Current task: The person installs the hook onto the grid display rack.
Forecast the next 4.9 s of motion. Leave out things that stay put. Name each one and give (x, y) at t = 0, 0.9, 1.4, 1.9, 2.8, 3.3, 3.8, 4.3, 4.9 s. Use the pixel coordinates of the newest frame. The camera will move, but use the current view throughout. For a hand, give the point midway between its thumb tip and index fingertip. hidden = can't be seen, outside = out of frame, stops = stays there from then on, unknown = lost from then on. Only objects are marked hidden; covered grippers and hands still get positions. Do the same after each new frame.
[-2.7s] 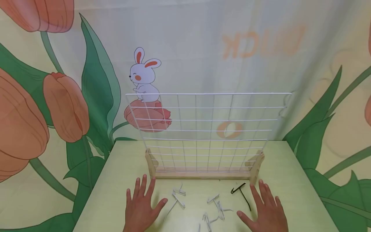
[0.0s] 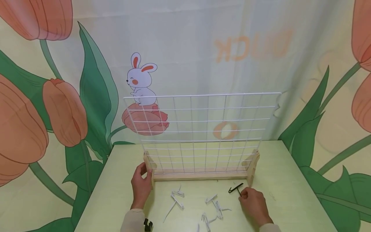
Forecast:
black metal hook: (238, 190) (240, 188) (241, 187) (242, 182) (246, 162) (250, 148) (254, 136) (261, 129) (261, 133)
right hand: (236, 190) (239, 188) (241, 184) (243, 177) (248, 160) (252, 148) (256, 137) (262, 130) (262, 133)

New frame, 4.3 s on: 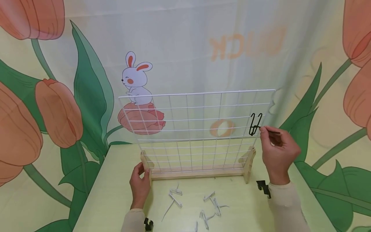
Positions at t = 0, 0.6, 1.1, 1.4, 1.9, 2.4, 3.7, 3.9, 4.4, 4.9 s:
black metal hook: (257, 126) (257, 130) (255, 134) stops
right hand: (258, 127) (257, 130) (255, 134) (254, 136) (252, 139) (253, 145) (221, 184) (218, 189) (216, 195) (216, 199)

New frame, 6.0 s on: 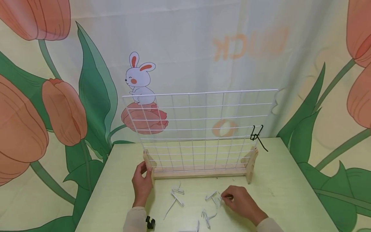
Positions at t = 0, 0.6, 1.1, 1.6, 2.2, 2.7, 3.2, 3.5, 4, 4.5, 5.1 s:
white metal hook: (219, 198) (224, 183) (229, 167) (231, 147) (229, 133) stops
right hand: (219, 191) (224, 178) (228, 162) (231, 145) (228, 133) (227, 132) (225, 136) (225, 137) (227, 142) (221, 159) (214, 180)

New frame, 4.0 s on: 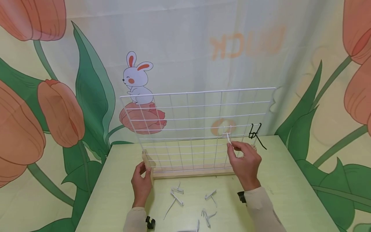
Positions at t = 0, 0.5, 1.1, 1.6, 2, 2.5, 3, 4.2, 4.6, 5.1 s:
white metal hook: (211, 195) (211, 195) (211, 195) (211, 195) (211, 195) (211, 195) (211, 195) (212, 185) (211, 176) (211, 165)
right hand: (226, 141) (220, 158) (213, 179) (213, 186) (212, 190) (212, 190) (211, 191) (212, 181) (212, 171) (211, 161)

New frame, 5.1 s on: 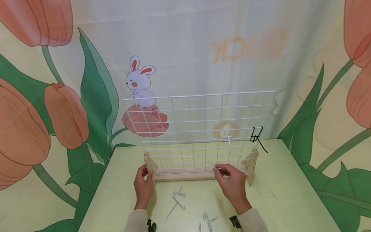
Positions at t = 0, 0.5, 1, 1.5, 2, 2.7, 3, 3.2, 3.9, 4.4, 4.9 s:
white metal hook: (212, 168) (210, 156) (204, 143) (201, 135) (201, 135) (201, 137) stops
right hand: (213, 163) (210, 153) (204, 141) (201, 135) (199, 135) (197, 139) (197, 140) (198, 141) (200, 152) (203, 167) (209, 185)

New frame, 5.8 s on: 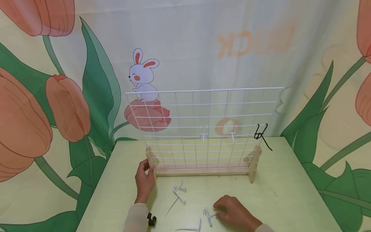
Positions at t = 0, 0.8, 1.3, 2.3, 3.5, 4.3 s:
white metal hook: (208, 217) (208, 217) (208, 216) (209, 215) (211, 188) (204, 171)
right hand: (212, 204) (210, 207) (209, 208) (210, 206) (212, 180) (207, 166)

